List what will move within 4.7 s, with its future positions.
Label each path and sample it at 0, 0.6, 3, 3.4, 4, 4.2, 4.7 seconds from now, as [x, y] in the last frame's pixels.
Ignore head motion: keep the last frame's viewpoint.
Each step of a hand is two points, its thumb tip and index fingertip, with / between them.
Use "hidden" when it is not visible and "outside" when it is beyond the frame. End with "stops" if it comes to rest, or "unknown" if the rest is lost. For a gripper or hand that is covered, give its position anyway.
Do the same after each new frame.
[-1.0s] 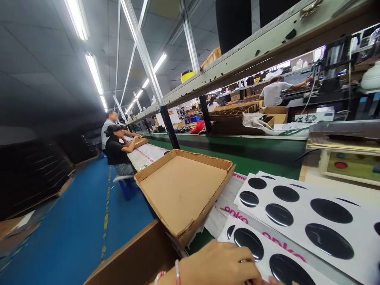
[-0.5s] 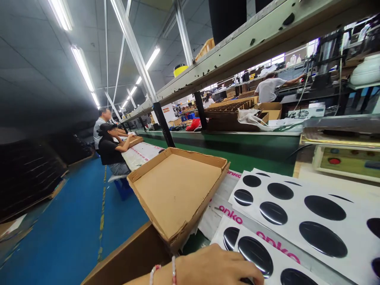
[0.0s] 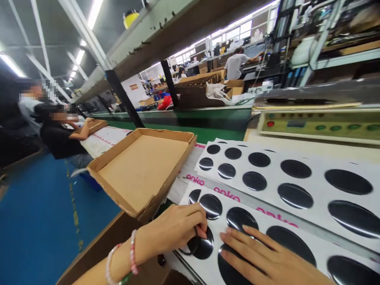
white sheet of round black stickers: [309, 269] [309, 269] hidden outside outside stops
bunch of thin black trim rings: [189, 242] [197, 241] hidden hidden [233, 209] [234, 215] [232, 218]

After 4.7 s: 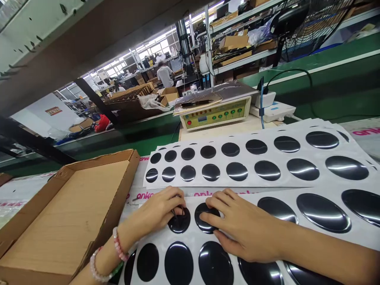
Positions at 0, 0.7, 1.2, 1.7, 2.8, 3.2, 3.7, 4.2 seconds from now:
bunch of thin black trim rings: [178, 215] [173, 222] [155, 231] hidden [177, 254] [176, 256] [166, 269] outside
left hand: [175, 206]/[185, 209] [176, 209]/[185, 209] [157, 221]/[162, 228] unknown
right hand: [216, 230]/[202, 221] [216, 232]/[200, 220] [215, 233]/[199, 217] [212, 219]/[202, 205] [212, 223]/[202, 210] [211, 223]/[201, 210] [210, 226]/[200, 213] [217, 232]/[212, 230]

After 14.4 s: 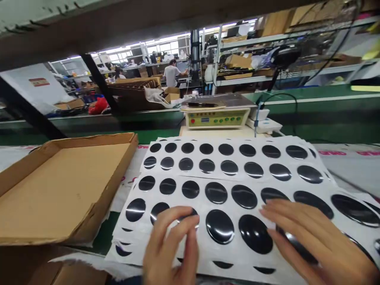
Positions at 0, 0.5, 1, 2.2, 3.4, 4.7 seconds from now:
white sheet of round black stickers: [235, 212] [238, 211] [240, 212] [240, 212] [211, 204] [215, 200]
left hand: [182, 228]/[189, 214] [223, 211]/[226, 215] [216, 223]/[223, 232] [214, 186]/[218, 191] [173, 166]/[155, 164] [218, 179]/[220, 188]
right hand: [277, 230]/[261, 214] [240, 239]/[234, 210] [241, 242]/[235, 214] [239, 213]/[231, 196] [239, 212]/[231, 195] [281, 208]/[270, 192]

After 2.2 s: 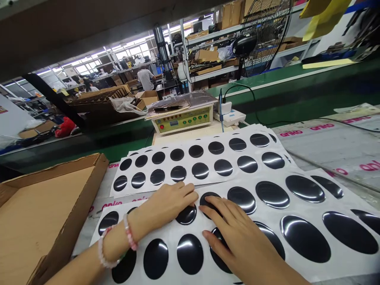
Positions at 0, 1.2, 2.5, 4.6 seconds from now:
white sheet of round black stickers: [201, 230] [174, 226] [174, 222] [199, 227]
left hand: [185, 199]/[189, 203] [124, 196]/[106, 197] [178, 196]/[181, 205] unknown
right hand: [209, 224]/[200, 208] [208, 224]/[200, 206] [245, 210]/[236, 194] [252, 210]/[243, 193]

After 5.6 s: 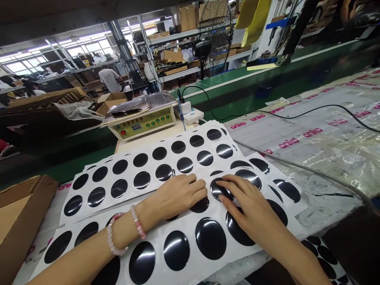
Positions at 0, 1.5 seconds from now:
left hand: [196, 193]/[199, 197] [208, 229]/[233, 209]
right hand: [225, 193]/[217, 183] [238, 192]/[230, 184]

